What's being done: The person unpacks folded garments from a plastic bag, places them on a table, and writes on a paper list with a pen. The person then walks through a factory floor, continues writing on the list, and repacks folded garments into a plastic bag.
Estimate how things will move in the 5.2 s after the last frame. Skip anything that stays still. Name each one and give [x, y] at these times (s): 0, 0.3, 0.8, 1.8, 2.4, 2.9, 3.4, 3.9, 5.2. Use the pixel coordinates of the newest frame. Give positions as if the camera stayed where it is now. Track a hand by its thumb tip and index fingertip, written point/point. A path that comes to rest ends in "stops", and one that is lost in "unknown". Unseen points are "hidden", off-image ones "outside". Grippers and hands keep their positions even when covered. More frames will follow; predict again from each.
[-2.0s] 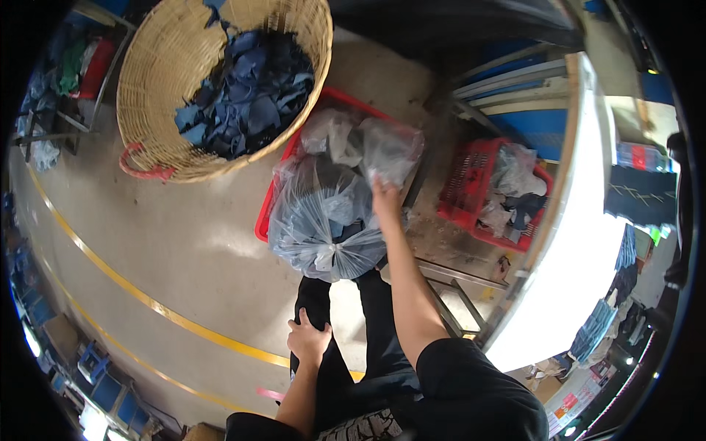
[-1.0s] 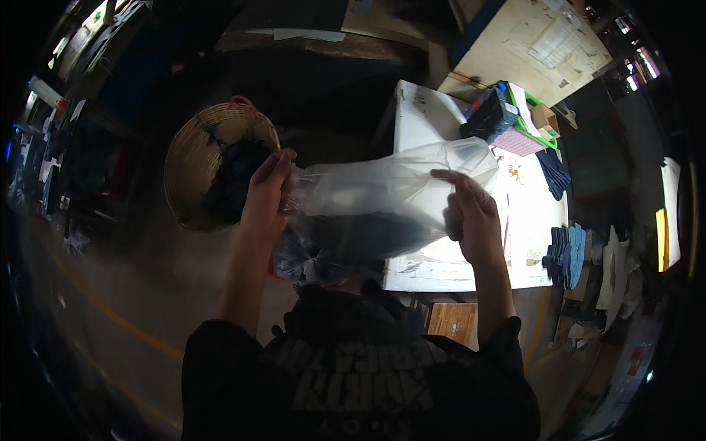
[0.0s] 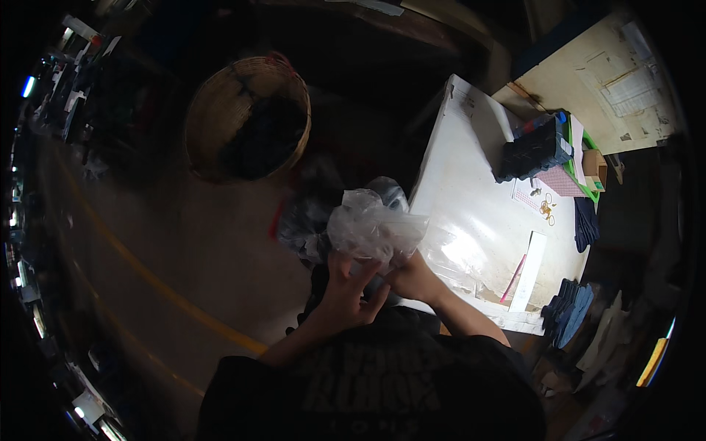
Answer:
small clear plastic bag with dark fabric: [375, 224] [312, 215] [307, 240] [302, 217] [339, 175] hidden hidden hidden hidden
large clear plastic bag with denim pieces: [321, 174] [321, 174] [321, 174] [344, 140] [538, 316] [554, 372] [502, 276] [477, 262] [486, 269]
small white tag card: hidden hidden hidden hidden hidden hidden hidden [456, 233] [420, 289]
left hand: [386, 284]/[374, 248] [333, 246]/[329, 228] [309, 275]/[309, 269] [300, 227]/[301, 223] [317, 205]/[318, 204] [340, 256]/[348, 254] [427, 301]/[442, 287] [405, 266]/[419, 221] [440, 290]/[435, 252]
right hand: [369, 267]/[362, 232] [346, 249]/[343, 242] [350, 188]/[352, 180] [429, 144]/[436, 135] unknown

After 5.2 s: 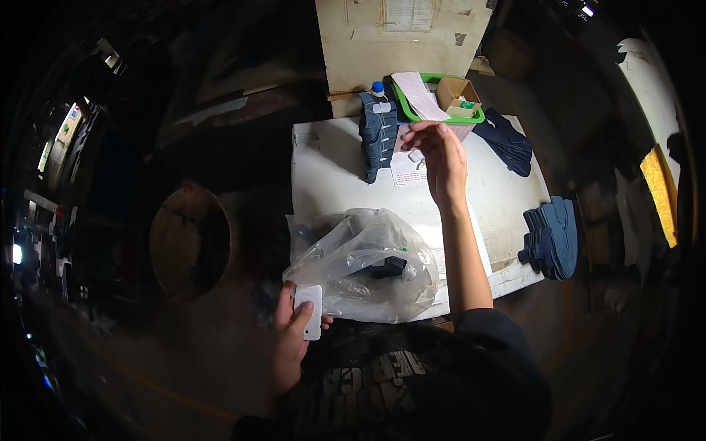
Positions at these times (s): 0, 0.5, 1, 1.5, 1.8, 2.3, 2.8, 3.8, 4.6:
large clear plastic bag with denim pieces: [364, 266] [353, 260] [352, 258] [359, 261] [343, 267] [339, 265] [346, 260] stops
small white tag card: [309, 311] [305, 313] [300, 313] [305, 287] [296, 294] [307, 300] [322, 310] [308, 333] [340, 340]
thick bundle of dark denim pieces: [379, 117] [379, 117] [382, 121] [486, 216] [389, 264] [369, 257] [348, 257] stops
left hand: [310, 304]/[298, 276] [299, 300]/[290, 277] [294, 292]/[287, 272] [296, 280]/[275, 245] [289, 286]/[265, 245] [302, 297]/[279, 249] [315, 309]/[285, 253] [298, 332]/[267, 275] [330, 335]/[304, 272]
right hand: [445, 128]/[413, 130] [396, 119]/[386, 118] [408, 120]/[399, 140] [490, 173]/[466, 182] [410, 212]/[392, 231] [376, 195]/[367, 209] [382, 184]/[393, 166] [416, 152]/[401, 136] [395, 182]/[388, 183]

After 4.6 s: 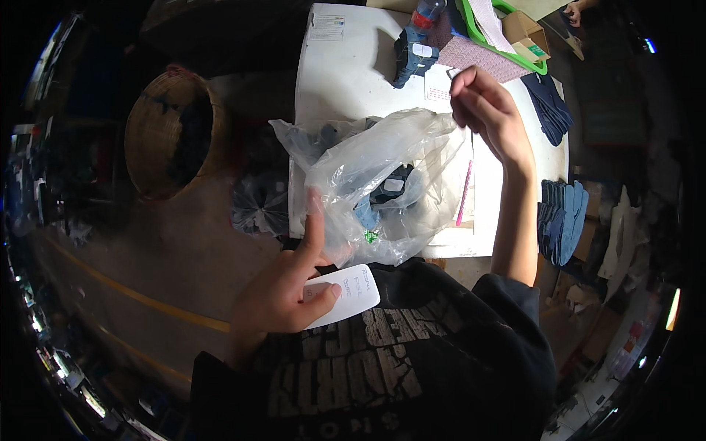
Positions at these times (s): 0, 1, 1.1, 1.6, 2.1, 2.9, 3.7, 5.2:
large clear plastic bag with denim pieces: [375, 184] [379, 211] [377, 213] [379, 210] [377, 207] [405, 215] [407, 155] [375, 222]
small white tag card: [342, 294] [339, 303] [338, 304] [337, 297] [334, 295] [326, 286] [334, 264] [324, 277]
banded bundle of blue denim pieces: [417, 52] [417, 52] [417, 52] [417, 52] [417, 52] [417, 52] outside [371, 171]
left hand: [333, 289]/[307, 195] [322, 295]/[307, 204] [318, 297]/[305, 204] [319, 292]/[305, 195] [317, 289]/[302, 191] [303, 283]/[318, 201] [311, 261]/[330, 190] [301, 266]/[315, 199]
right hand: [450, 100]/[441, 98] [407, 179]/[409, 168] [409, 180]/[411, 170] [411, 184]/[402, 159] [412, 191]/[404, 159] [462, 94]/[450, 75] [453, 19]/outside [410, 216]/[412, 177]

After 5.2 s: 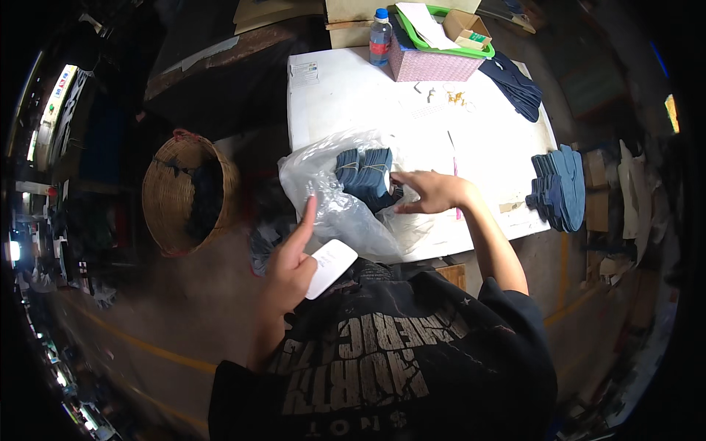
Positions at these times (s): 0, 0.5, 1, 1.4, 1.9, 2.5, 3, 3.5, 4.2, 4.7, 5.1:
large clear plastic bag with denim pieces: [355, 198] [332, 213] [291, 228] [265, 240] stops
small white tag card: [329, 268] [246, 280] [245, 247] [248, 223] [210, 247] [286, 242] [290, 247] [291, 248] [285, 243] [229, 245] [242, 241]
banded bundle of blue denim pieces: [375, 174] [361, 184] [355, 187] stops
pink pen: [455, 168] [466, 171] [482, 177] [501, 185] [382, 319] [420, 311] [421, 312] [415, 317] [431, 304] [357, 339] [362, 342]
left hand: [307, 261]/[311, 201] [229, 280]/[226, 225] [233, 258]/[226, 234] [242, 239]/[246, 229] [194, 265]/[207, 266] [278, 259]/[284, 248] [295, 272]/[290, 261] [295, 271]/[292, 259] [274, 259]/[280, 250] [233, 250]/[228, 240] [244, 257]/[240, 245]
right hand: [403, 210]/[399, 180] [520, 182]/[503, 178] [454, 183]/[455, 184] [445, 178]/[456, 172] [333, 316]/[320, 308] [314, 285]/[329, 283] [314, 273]/[333, 279] [318, 274]/[339, 274] [328, 274]/[344, 283] [312, 342]/[309, 321] [290, 313]/[280, 287]

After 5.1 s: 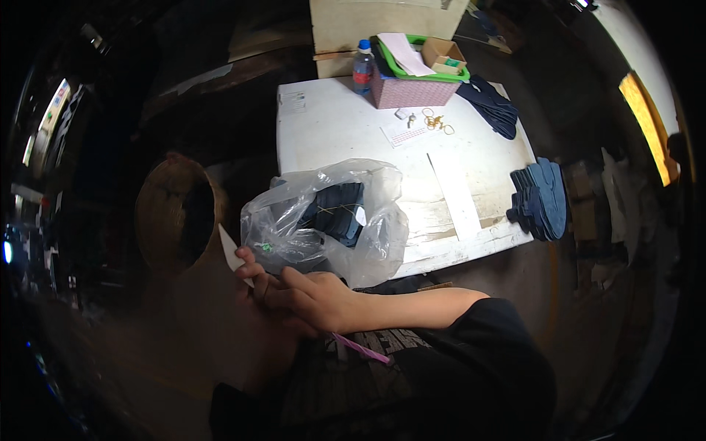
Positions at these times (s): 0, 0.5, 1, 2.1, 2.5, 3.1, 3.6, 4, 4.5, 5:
large clear plastic bag with denim pieces: [328, 223] [328, 223] [335, 214] [264, 286] [230, 356] [239, 271] [250, 225] [247, 236] [247, 236] hidden
small white tag card: [235, 255] [309, 220] hidden [270, 243] hidden hidden hidden hidden hidden hidden
pink pen: [347, 343] [445, 264] [454, 203] [433, 238] [393, 240] [318, 244] [323, 258] [276, 255] [201, 391] [174, 404]
long white paper list: [455, 194] [455, 194] [455, 187] [432, 208] [378, 211] [336, 201] [333, 204] [282, 205] [196, 394] [189, 415]
left hand: [236, 270]/[232, 259] [306, 216]/[302, 207] [292, 241]/[290, 210] [212, 319]/[211, 309] [227, 345]/[228, 347] [211, 264]/[216, 269] [254, 246]/[255, 250] [242, 323]/[246, 320] [207, 397]/[216, 394] [192, 413]/[192, 420]
right hand: [280, 319]/[270, 293] [393, 251]/[373, 254] [453, 214]/[463, 215] [432, 252]/[448, 244] [395, 253]/[405, 239] [326, 248]/[334, 236] [330, 261]/[337, 243] [289, 257]/[286, 246] [205, 384]/[203, 383] [172, 400]/[176, 400]

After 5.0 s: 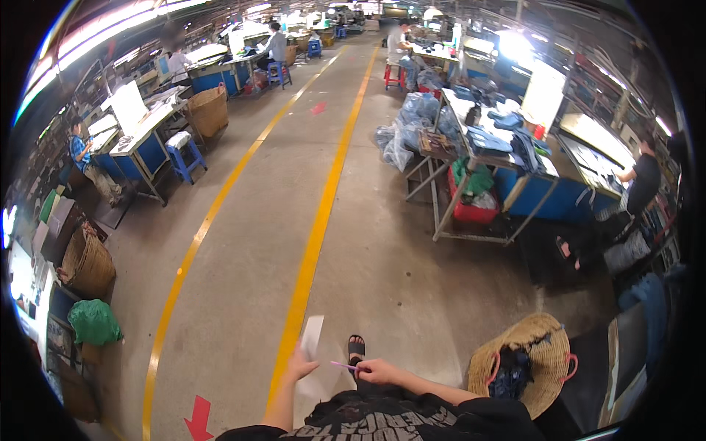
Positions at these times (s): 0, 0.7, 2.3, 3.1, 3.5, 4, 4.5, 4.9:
pink pen: [346, 366] [310, 238] hidden hidden hidden [248, 69] [231, 59] [238, 47]
long white paper list: [310, 351] hidden [254, 115] [261, 94] [264, 87] [247, 69] [226, 62] [232, 50]
left hand: [316, 364]/[296, 343] [251, 315]/[254, 320] [229, 102]/[230, 104] [228, 87]/[229, 87] [233, 80]/[232, 81] [232, 58]/[232, 58] [222, 34]/[221, 34] [227, 53]/[223, 56]
right hand: [359, 375]/[356, 376] [317, 239]/[321, 243] [263, 112]/[266, 115] [263, 93]/[264, 95] [265, 86]/[266, 89] [248, 69]/[248, 71] [231, 59]/[231, 61] [237, 49]/[236, 50]

